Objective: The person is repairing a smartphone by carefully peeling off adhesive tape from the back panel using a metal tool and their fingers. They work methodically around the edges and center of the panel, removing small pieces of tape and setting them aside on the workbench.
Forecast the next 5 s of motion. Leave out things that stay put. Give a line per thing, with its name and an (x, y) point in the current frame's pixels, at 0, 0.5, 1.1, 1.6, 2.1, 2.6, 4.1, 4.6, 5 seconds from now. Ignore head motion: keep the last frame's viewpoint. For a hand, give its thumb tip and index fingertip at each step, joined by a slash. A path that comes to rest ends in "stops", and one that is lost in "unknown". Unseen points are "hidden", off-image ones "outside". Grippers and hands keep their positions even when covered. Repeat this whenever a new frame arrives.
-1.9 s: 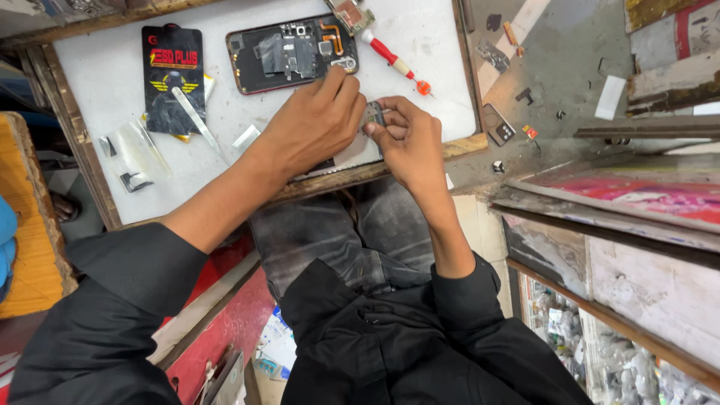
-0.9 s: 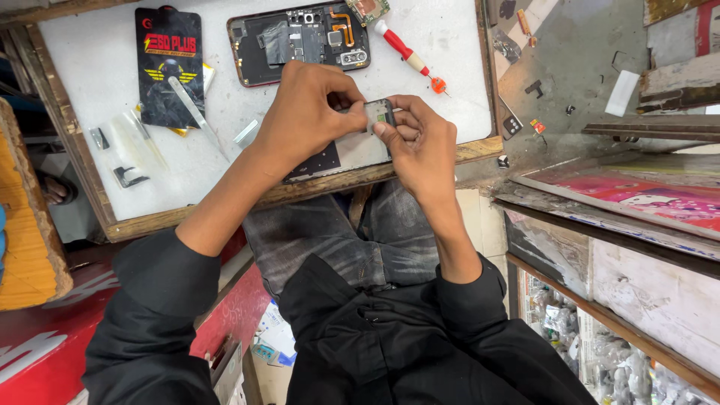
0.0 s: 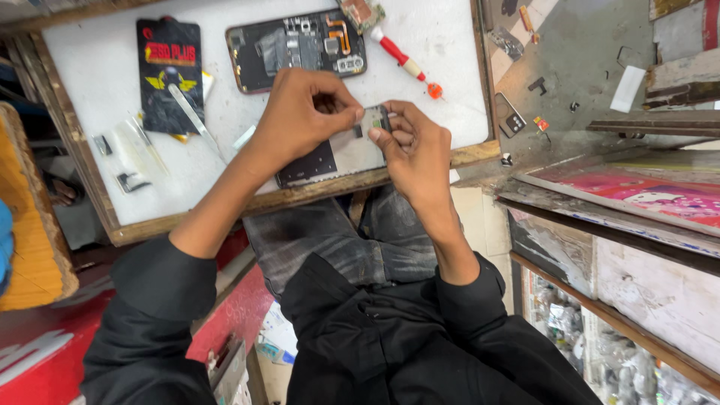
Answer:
left hand: (355, 110)/(355, 106) (353, 117)/(351, 111) (316, 119)/(312, 113) (360, 106)/(356, 101) (346, 118)/(348, 105) (340, 121)/(343, 110) (347, 122)/(344, 117) (341, 125)/(339, 116) (340, 128)/(343, 119)

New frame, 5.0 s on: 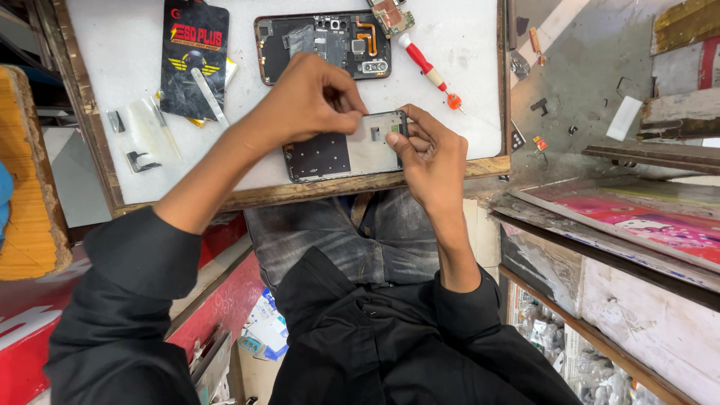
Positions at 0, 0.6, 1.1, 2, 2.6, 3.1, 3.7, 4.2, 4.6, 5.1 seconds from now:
left hand: (358, 121)/(361, 112) (359, 114)/(355, 110) (364, 115)/(345, 114) (350, 118)/(347, 111) (328, 121)/(327, 114) (341, 119)/(334, 112) (325, 125)/(320, 117) (322, 127)/(316, 120) (320, 125)/(320, 120) (318, 126)/(312, 120)

